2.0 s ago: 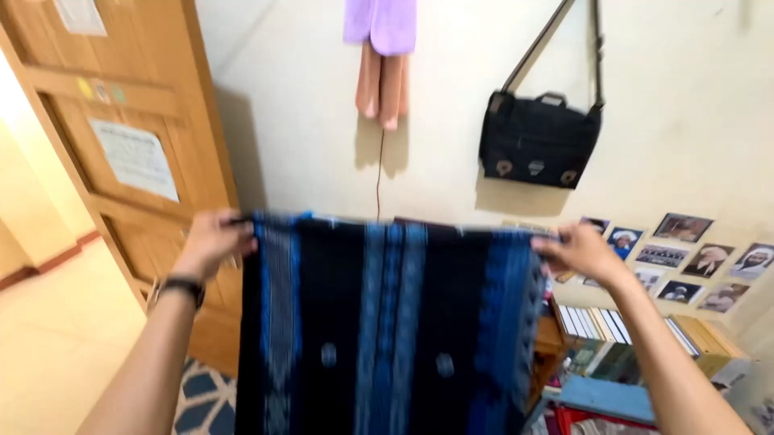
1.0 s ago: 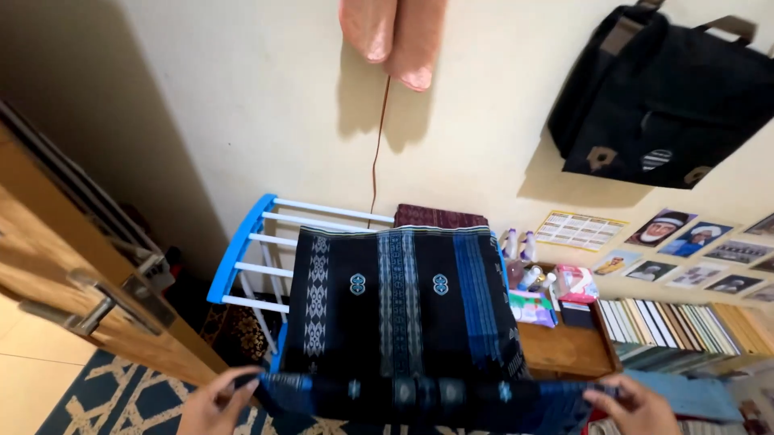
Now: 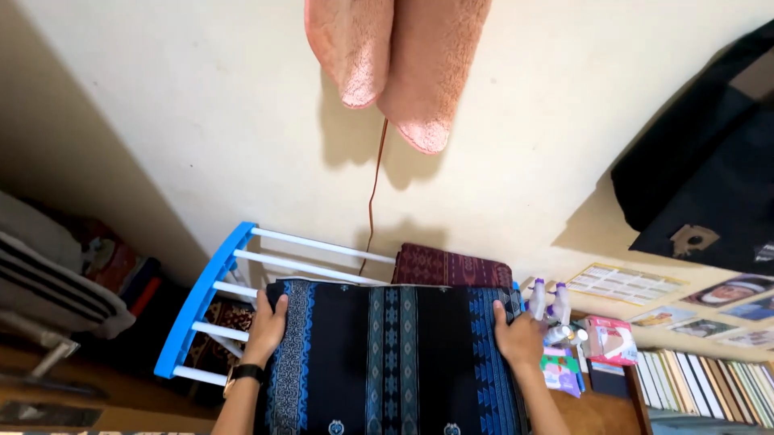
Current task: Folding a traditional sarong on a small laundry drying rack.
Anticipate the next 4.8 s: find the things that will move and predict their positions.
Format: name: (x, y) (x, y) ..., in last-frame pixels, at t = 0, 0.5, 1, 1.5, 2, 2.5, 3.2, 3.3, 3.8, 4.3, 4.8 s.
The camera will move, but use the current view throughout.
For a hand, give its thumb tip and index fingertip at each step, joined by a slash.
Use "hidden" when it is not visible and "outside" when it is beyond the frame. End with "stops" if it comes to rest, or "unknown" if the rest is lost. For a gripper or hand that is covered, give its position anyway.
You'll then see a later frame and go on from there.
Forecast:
black and blue patterned sarong: (393, 360) (393, 344) (396, 344) (399, 330) (388, 342) (391, 336) (383, 340) (386, 341) (453, 327) (473, 351) (478, 355)
left hand: (284, 294)/(269, 286) (294, 248)/(279, 240) (294, 259)/(284, 258) (281, 295)/(272, 281) (335, 274)/(332, 249) (281, 288)/(265, 280) (279, 318)/(268, 300) (291, 311)/(279, 286) (486, 346)/(501, 313) (486, 409)/(492, 383) (459, 376)/(467, 360)
right hand: (498, 301)/(529, 306) (516, 291)/(526, 306) (514, 281)/(525, 284) (424, 315)/(436, 288) (465, 291)/(482, 270) (447, 307)/(465, 280) (359, 352)/(372, 318) (364, 348)/(378, 314) (499, 359)/(472, 344) (515, 391)/(515, 388) (534, 374)/(549, 361)

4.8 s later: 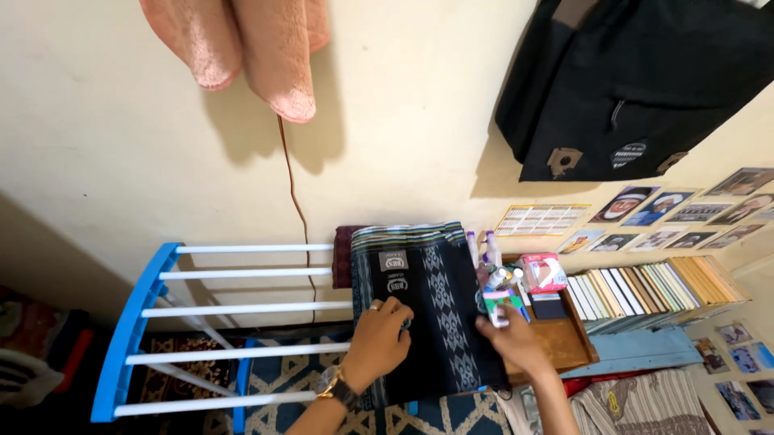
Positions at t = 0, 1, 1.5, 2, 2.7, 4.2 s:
black and blue patterned sarong: (423, 312) (426, 312) (437, 311) (428, 314) (428, 314) (371, 326)
left hand: (403, 334)/(410, 318) (370, 265)/(353, 260) (388, 256)/(357, 258) (382, 261)/(355, 261) (394, 345)/(360, 314) (332, 281)/(329, 263)
right hand: (478, 317)/(492, 303) (461, 231)/(472, 237) (480, 249)/(495, 251) (486, 348)/(508, 359) (482, 347)/(489, 349) (410, 279)/(420, 280)

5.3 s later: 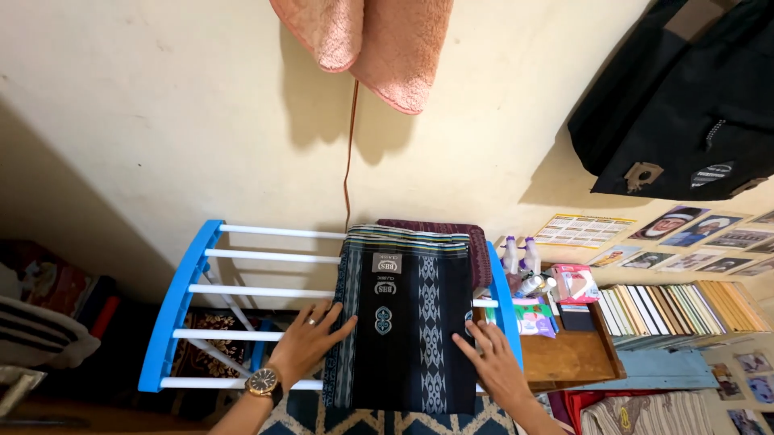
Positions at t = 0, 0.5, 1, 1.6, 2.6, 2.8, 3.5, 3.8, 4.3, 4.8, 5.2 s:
black and blue patterned sarong: (403, 320) (405, 326) (410, 329) (401, 341) (359, 336) (362, 338) (387, 351) (388, 355) (393, 350) (405, 352) (402, 332)
left hand: (318, 342)/(354, 317) (323, 334)/(365, 312) (320, 368)/(364, 326) (423, 429)/(431, 395) (291, 389)/(278, 353) (360, 424)/(374, 371) outside/(439, 423) outside/(437, 419) (384, 352)/(380, 329) (356, 303)/(340, 298) (367, 281)/(347, 269)
right hand: (481, 364)/(457, 335) (476, 361)/(447, 334) (470, 352)/(458, 336) (456, 391)/(467, 373) (439, 339)/(446, 317) (448, 328)/(445, 314) (396, 360)/(428, 285) (439, 309)/(441, 300) (433, 297)/(441, 302) (452, 293)/(454, 303) (460, 280)/(460, 287)

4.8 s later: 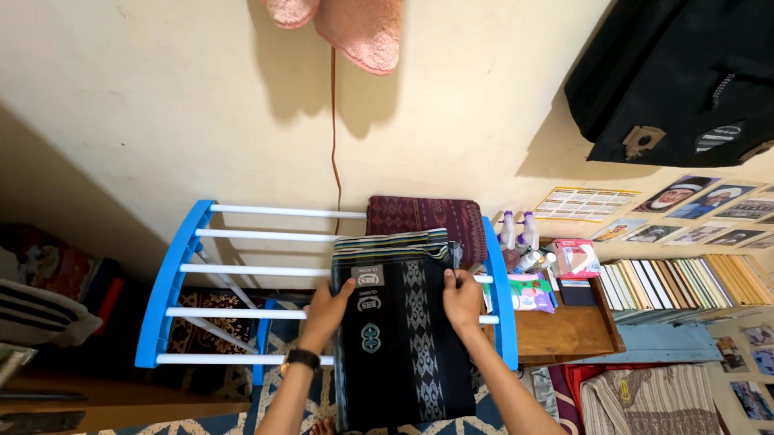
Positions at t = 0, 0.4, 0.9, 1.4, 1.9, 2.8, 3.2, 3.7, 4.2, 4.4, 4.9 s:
black and blue patterned sarong: (400, 329) (396, 309) (399, 308) (399, 308) (398, 304) (402, 302) (410, 313) (398, 315) (393, 322) (395, 323) (396, 277)
left hand: (350, 281)/(335, 277) (360, 259)/(340, 248) (362, 251)/(339, 235) (336, 312)/(320, 298) (364, 330)/(326, 313) (320, 353)/(349, 319) (328, 338)/(368, 310) (321, 337)/(355, 305) (309, 356)/(357, 313) (320, 355)/(350, 320) (343, 284)/(329, 277)
right hand: (447, 270)/(450, 280) (455, 257)/(456, 264) (448, 237)/(458, 244) (459, 318)/(467, 326) (462, 349)/(472, 355) (458, 347)/(472, 331) (472, 353)/(485, 319) (482, 350)/(468, 314) (460, 347)/(438, 320) (456, 358)/(440, 315) (441, 298)/(452, 285)

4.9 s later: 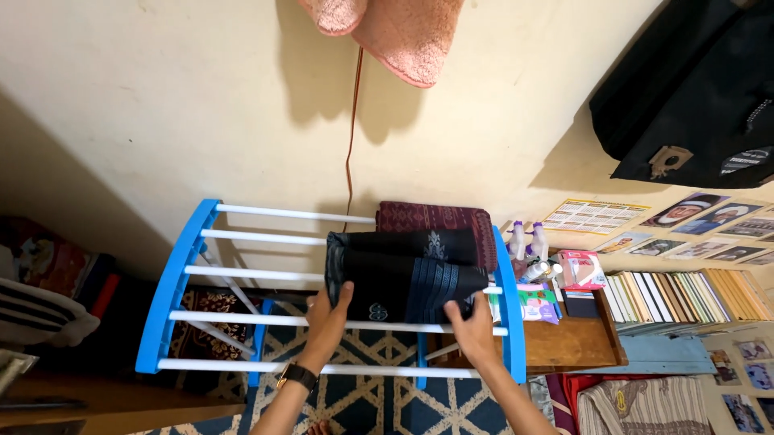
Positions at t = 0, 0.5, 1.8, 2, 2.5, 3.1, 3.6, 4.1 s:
black and blue patterned sarong: (405, 280) (407, 293) (438, 280) (427, 282) (475, 241) (406, 296) (394, 300) (392, 292)
left hand: (351, 286)/(336, 278) (352, 317)/(328, 265) (369, 282)/(360, 244) (363, 279)/(347, 214) (373, 210)/(383, 183) (303, 279)/(291, 269) (321, 285)/(289, 248) (321, 256)/(294, 227)
right hand: (449, 302)/(460, 289) (447, 336)/(478, 296) (513, 240)/(523, 210) (491, 247)/(501, 224) (525, 227)/(525, 196) (417, 299)/(430, 283) (448, 255)/(462, 253) (436, 247)/(454, 262)

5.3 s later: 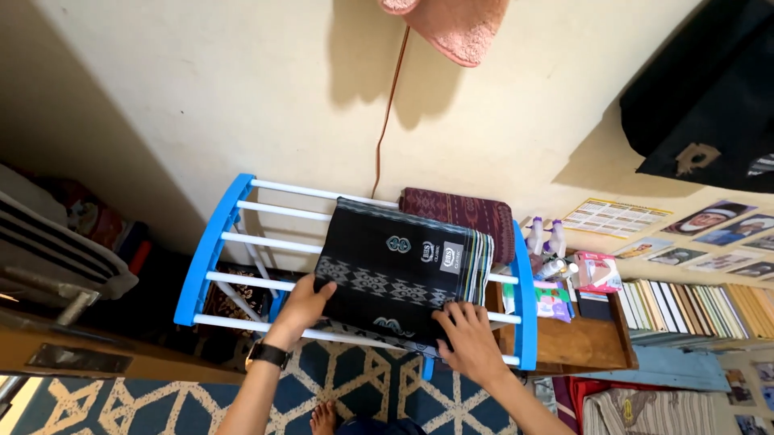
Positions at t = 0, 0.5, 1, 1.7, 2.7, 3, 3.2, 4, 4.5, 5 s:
black and blue patterned sarong: (403, 273) (393, 274) (394, 277) (393, 288) (442, 257) (422, 302) (414, 308) (418, 296) (423, 295) (415, 289)
left hand: (334, 284)/(333, 280) (321, 290)/(302, 279) (324, 297)/(304, 285) (330, 300)/(318, 298) (358, 239)/(349, 228) (346, 363)/(355, 360) (341, 377)/(352, 365) (332, 373)/(351, 289) (380, 309)/(366, 311) (371, 279)/(355, 280)
right hand: (438, 346)/(435, 313) (435, 359)/(427, 327) (432, 359)/(437, 330) (360, 229)/(334, 218) (539, 232)/(555, 204) (498, 371)/(489, 354) (475, 395)/(468, 368) (464, 346)/(467, 336) (472, 310)/(475, 312) (459, 283)/(471, 293)

